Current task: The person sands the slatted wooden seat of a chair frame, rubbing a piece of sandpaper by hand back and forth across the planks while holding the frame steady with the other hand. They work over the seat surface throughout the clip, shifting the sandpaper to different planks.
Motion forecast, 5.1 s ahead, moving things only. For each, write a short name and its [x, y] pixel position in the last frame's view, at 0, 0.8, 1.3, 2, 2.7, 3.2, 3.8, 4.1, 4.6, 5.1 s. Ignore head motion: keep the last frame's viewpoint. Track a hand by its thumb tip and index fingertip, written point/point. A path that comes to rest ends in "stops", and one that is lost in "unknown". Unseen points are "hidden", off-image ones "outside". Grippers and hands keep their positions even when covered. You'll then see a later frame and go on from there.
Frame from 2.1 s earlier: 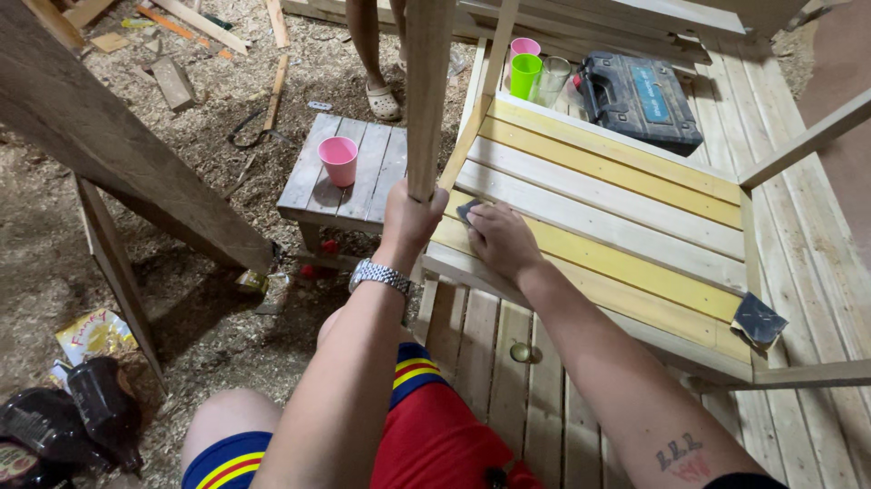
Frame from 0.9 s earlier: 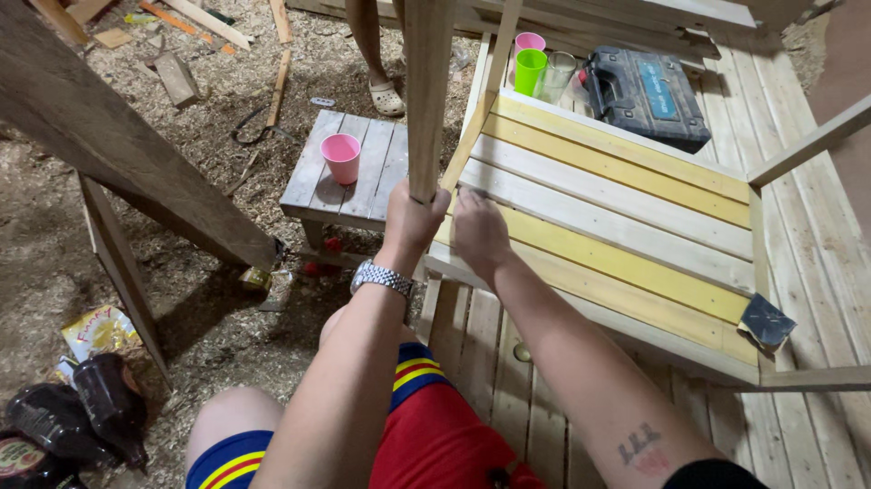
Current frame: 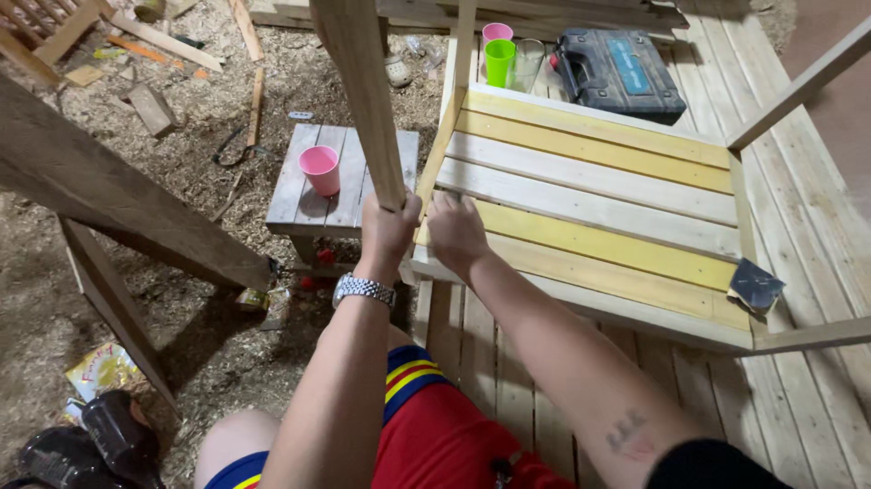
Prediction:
small dark sandpaper piece: [444, 196] [471, 196] [485, 197] [514, 221] [533, 233] [548, 237] [564, 229] [578, 247] [591, 248] [652, 254]
right hand: [440, 230]/[435, 220] [464, 229]/[455, 200] [479, 223]/[472, 203] [511, 249]/[501, 226] [535, 257]/[525, 238] [549, 260]/[541, 242] [561, 251]/[553, 232] [573, 268]/[567, 251] [586, 270]/[579, 251] [638, 277]/[643, 251]

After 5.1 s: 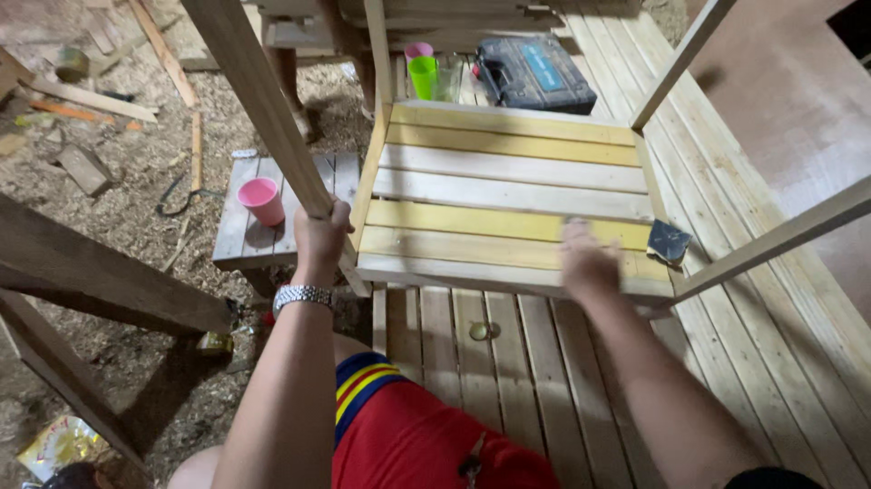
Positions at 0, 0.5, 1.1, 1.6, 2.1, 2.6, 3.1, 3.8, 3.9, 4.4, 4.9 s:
small dark sandpaper piece: [576, 224] [476, 216] [558, 223] [477, 217] [540, 239] [619, 253] [582, 256] [479, 245] [494, 250] [481, 248] [567, 259]
right hand: [567, 247]/[568, 223] [459, 237]/[468, 216] [548, 236]/[556, 217] [480, 238]/[475, 218] [531, 268]/[531, 254] [605, 279]/[611, 253] [574, 284]/[578, 263] [472, 274]/[471, 250] [492, 277]/[487, 252] [475, 279]/[477, 251] [553, 289]/[559, 262]

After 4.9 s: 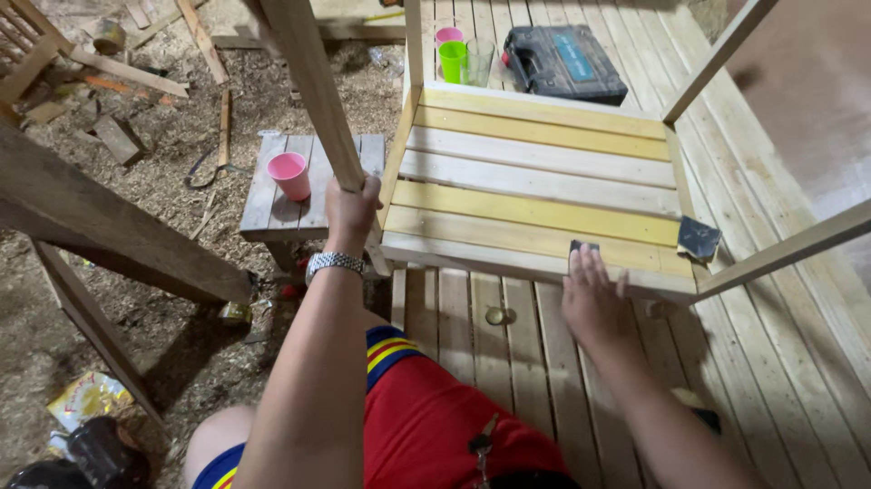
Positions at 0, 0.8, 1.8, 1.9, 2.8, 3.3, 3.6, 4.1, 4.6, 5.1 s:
small dark sandpaper piece: [584, 249] [465, 242] [400, 231] [400, 230] [611, 248] [444, 212] [583, 216] [500, 203] [649, 202] [475, 191]
right hand: [568, 277]/[576, 251] [462, 281]/[458, 250] [401, 269]/[392, 239] [405, 278]/[391, 243] [575, 268]/[603, 243] [418, 256]/[440, 218] [552, 245]/[575, 214] [457, 241]/[496, 204] [598, 218]/[641, 195] [443, 242]/[467, 192]

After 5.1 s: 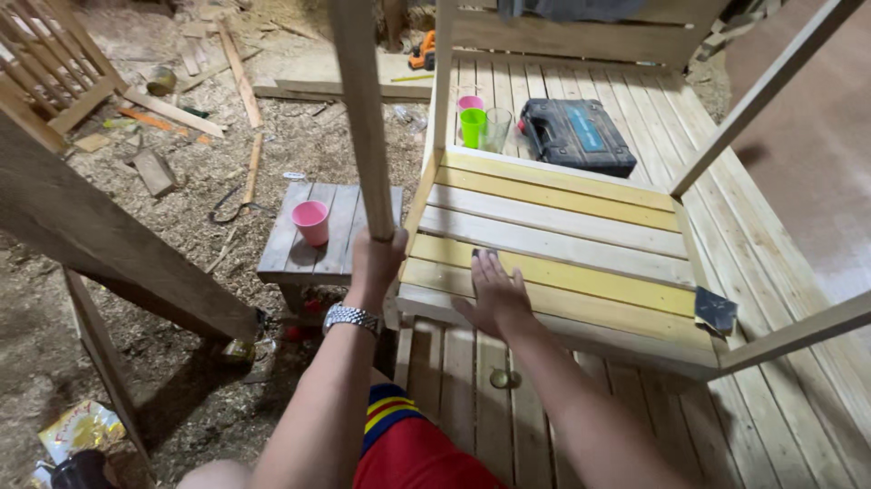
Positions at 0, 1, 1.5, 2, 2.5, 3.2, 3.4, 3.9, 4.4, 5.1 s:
small dark sandpaper piece: [485, 254] [499, 265] [504, 264] [444, 273] [418, 252] [406, 235] [405, 238] [401, 235] [407, 232] [416, 227]
wooden chair frame with slatted seat: [555, 247] [556, 241] [554, 232] [562, 232] [575, 236] [562, 241] [559, 238] [558, 239] [549, 238] [550, 238]
left hand: [402, 228]/[399, 241] [420, 224]/[416, 237] [427, 233]/[424, 243] [447, 239]/[424, 228] [432, 302]/[415, 278] [421, 311]/[400, 271] [418, 313]/[402, 271] [415, 302]/[393, 261] [411, 298]/[402, 279] [405, 306]/[405, 284]
right hand: [452, 300]/[477, 254] [473, 316]/[498, 266] [480, 318]/[503, 266] [437, 305]/[439, 265] [436, 289]/[426, 275] [412, 285]/[405, 237] [412, 279]/[411, 256] [403, 283]/[406, 257] [400, 259]/[407, 236] [398, 269]/[404, 239]

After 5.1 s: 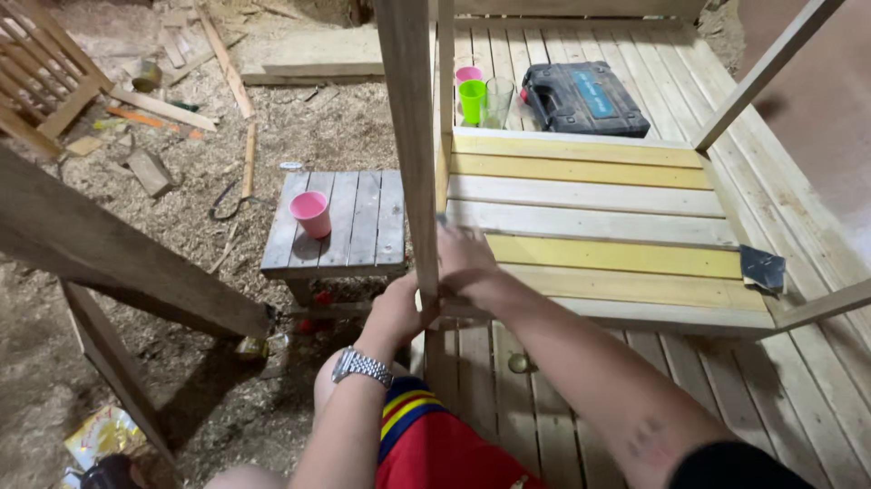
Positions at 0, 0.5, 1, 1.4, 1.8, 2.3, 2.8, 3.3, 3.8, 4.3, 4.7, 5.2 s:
small dark sandpaper piece: [442, 219] [444, 198] [446, 190] [444, 188] [450, 194] [450, 187] [450, 179] [450, 198] [450, 197] [450, 197] [451, 193] [448, 172]
left hand: [439, 304]/[437, 280] [438, 309]/[433, 277] [439, 312]/[434, 281] [439, 313]/[431, 283] [439, 306]/[436, 286] [436, 305]/[433, 288] [436, 302]/[431, 285] [436, 298]/[431, 281] [441, 299]/[436, 280] [435, 302]/[432, 283] [445, 304]/[435, 283] [454, 261]/[441, 268]
right hand: [427, 265]/[430, 232] [426, 239]/[426, 205] [423, 227]/[426, 198] [439, 225]/[436, 199] [432, 241]/[430, 208] [428, 223]/[430, 196] [425, 215]/[427, 196] [422, 236]/[426, 206] [441, 249]/[438, 234] [441, 233]/[438, 208] [438, 227]/[435, 205] [430, 207]/[431, 192]

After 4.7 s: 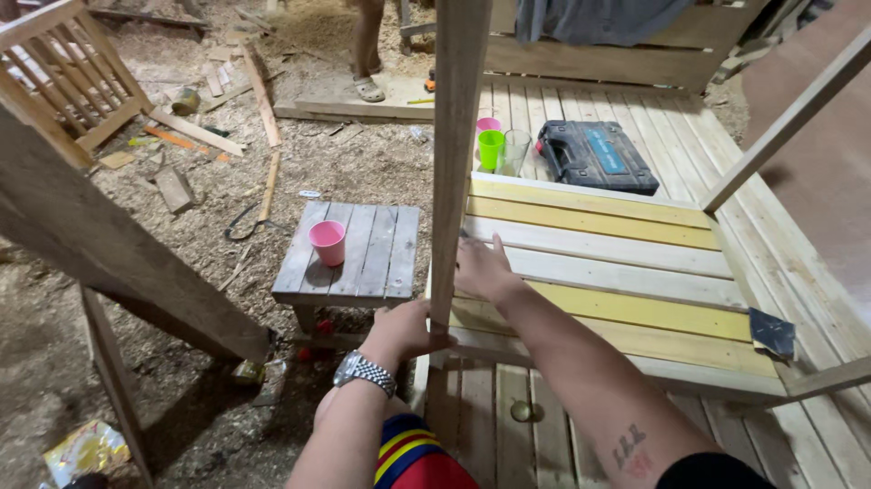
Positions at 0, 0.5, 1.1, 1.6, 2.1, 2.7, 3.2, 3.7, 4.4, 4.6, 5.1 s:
small dark sandpaper piece: [464, 235] [463, 214] [463, 212] [465, 214] [469, 206] [470, 206] [467, 214] [457, 233] [581, 245] [484, 246] [620, 261]
left hand: [452, 345]/[442, 322] [463, 302]/[450, 308] [465, 309]/[450, 311] [467, 311]/[452, 313] [466, 311]/[448, 312] [465, 311]/[452, 307] [464, 309]/[451, 311] [459, 307]/[451, 310] [461, 302]/[448, 312] [461, 302]/[447, 310] [458, 301]/[445, 306]
right hand: [449, 267]/[448, 245] [442, 247]/[445, 232] [437, 244]/[439, 213] [444, 246]/[451, 214] [446, 235]/[456, 220] [443, 243]/[452, 222] [440, 251]/[443, 225] [444, 270]/[448, 238] [546, 267]/[574, 265] [460, 290]/[486, 277] [585, 284]/[612, 262]

